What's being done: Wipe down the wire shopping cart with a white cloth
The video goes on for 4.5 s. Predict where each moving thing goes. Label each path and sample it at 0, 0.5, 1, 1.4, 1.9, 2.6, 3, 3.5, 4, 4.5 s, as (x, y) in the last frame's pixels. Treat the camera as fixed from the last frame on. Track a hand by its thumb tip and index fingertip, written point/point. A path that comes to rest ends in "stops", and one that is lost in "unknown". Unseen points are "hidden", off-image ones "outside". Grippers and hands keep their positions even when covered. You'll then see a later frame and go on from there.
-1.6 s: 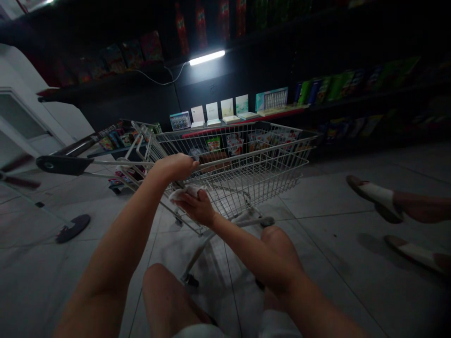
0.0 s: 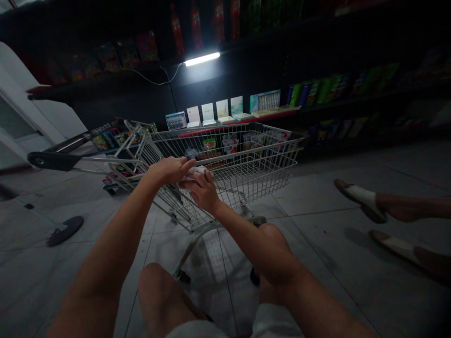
wire shopping cart: (213, 172) (211, 174) (208, 174) (202, 175) (201, 175) (203, 173) (200, 174) (194, 177) (184, 182) (172, 187)
white cloth: (195, 175) (206, 191) (216, 201) (209, 176) (224, 209) (219, 211) (220, 169) (226, 203) (223, 169) (225, 207)
left hand: (194, 163)/(187, 169) (190, 167)/(182, 172) (179, 169)/(169, 178) (207, 161)/(199, 166) (206, 163)/(198, 166) (204, 164)/(195, 167) (203, 164)/(193, 168) (194, 169)/(184, 172) (179, 176)/(169, 179) (166, 181)/(156, 185)
right hand: (188, 190)/(181, 185) (207, 199)/(201, 199) (213, 206)/(209, 210) (204, 187)/(200, 184) (217, 211)/(212, 211) (222, 216)/(216, 218) (220, 177)/(214, 175) (225, 209)/(221, 210) (220, 183)/(214, 182) (223, 215)/(218, 216)

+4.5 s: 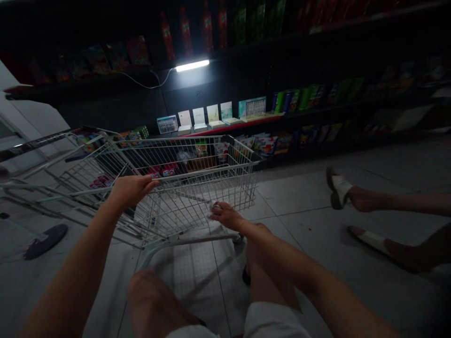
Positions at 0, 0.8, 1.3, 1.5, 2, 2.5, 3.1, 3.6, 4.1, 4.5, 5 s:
wire shopping cart: (162, 190) (152, 188) (147, 188) (146, 187) (134, 187) (130, 191) (128, 191) (130, 189) (129, 192) (127, 196) (123, 198)
white cloth: (216, 208) (218, 180) (223, 200) (232, 169) (235, 180) (219, 199) (221, 190) (224, 196) (224, 205) (234, 209) (212, 173)
left hand: (156, 184)/(146, 188) (201, 176)/(194, 177) (199, 176)/(190, 178) (197, 176)/(188, 179) (188, 177)/(174, 184) (220, 169)/(213, 171) (215, 171)/(207, 173) (218, 173)/(209, 175) (217, 179)/(208, 181) (215, 187)/(205, 189) (213, 203)/(202, 205)
right hand: (214, 217)/(210, 218) (214, 193)/(208, 189) (222, 204)/(217, 204) (227, 183)/(221, 177) (232, 192)/(225, 187) (222, 205)/(214, 200) (219, 195)/(215, 190) (219, 205)/(215, 198) (225, 212)/(222, 203) (232, 214)/(232, 206) (214, 175)/(209, 177)

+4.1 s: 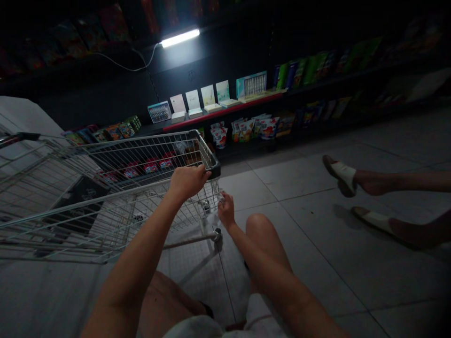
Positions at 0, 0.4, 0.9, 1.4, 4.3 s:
wire shopping cart: (109, 195) (105, 201) (99, 206) (102, 214) (124, 204)
white cloth: (221, 198) (231, 203) (203, 166) (203, 190) (152, 230)
left hand: (210, 173)/(201, 175) (207, 183)/(197, 185) (205, 203)/(193, 203) (197, 230)/(183, 231) (119, 261)/(108, 266)
right hand: (222, 205)/(218, 195) (229, 208)/(229, 200) (206, 169)/(200, 171) (206, 190)/(200, 193) (146, 216)/(161, 204)

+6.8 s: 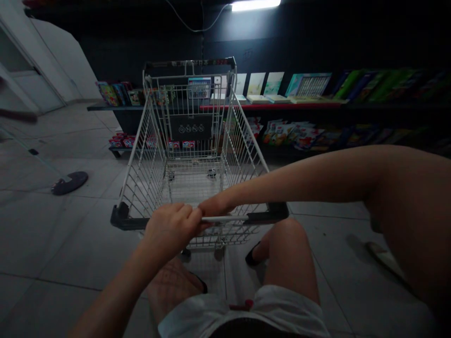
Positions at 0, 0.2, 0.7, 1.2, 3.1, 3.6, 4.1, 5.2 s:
wire shopping cart: (194, 169) (200, 167) (204, 166) (203, 165) (209, 166) (214, 161) (228, 156) (236, 156)
white cloth: hidden (217, 208) (143, 207) (221, 219) (239, 222) (230, 205) (229, 201) (198, 186)
left hand: (206, 222)/(188, 223) (217, 223)/(199, 223) (224, 233)/(212, 220) (188, 258)/(178, 218) (221, 237)/(198, 237) (196, 224)/(175, 221) (243, 226)/(225, 230) (191, 190)/(177, 195)

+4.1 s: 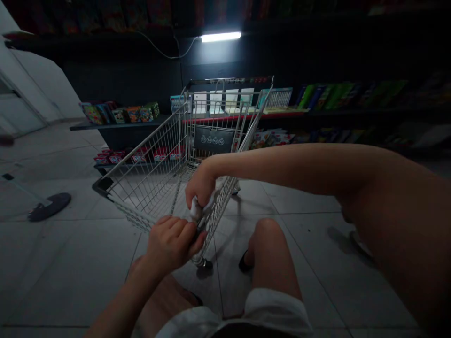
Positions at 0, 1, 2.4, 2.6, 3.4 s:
wire shopping cart: (192, 171) (206, 168) (210, 177) stops
white cloth: (198, 209) (175, 199) (183, 204) (185, 205) hidden
left hand: (206, 231)/(192, 236) (165, 203)/(154, 209) (141, 216)/(125, 224) stops
right hand: (203, 204)/(200, 206) (166, 197)/(173, 195) unknown

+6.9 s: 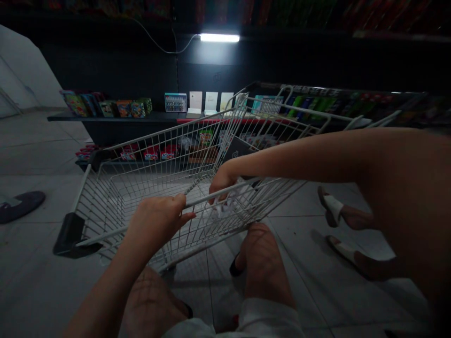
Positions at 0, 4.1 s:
left hand: (193, 216)/(178, 212) (209, 254)/(198, 233)

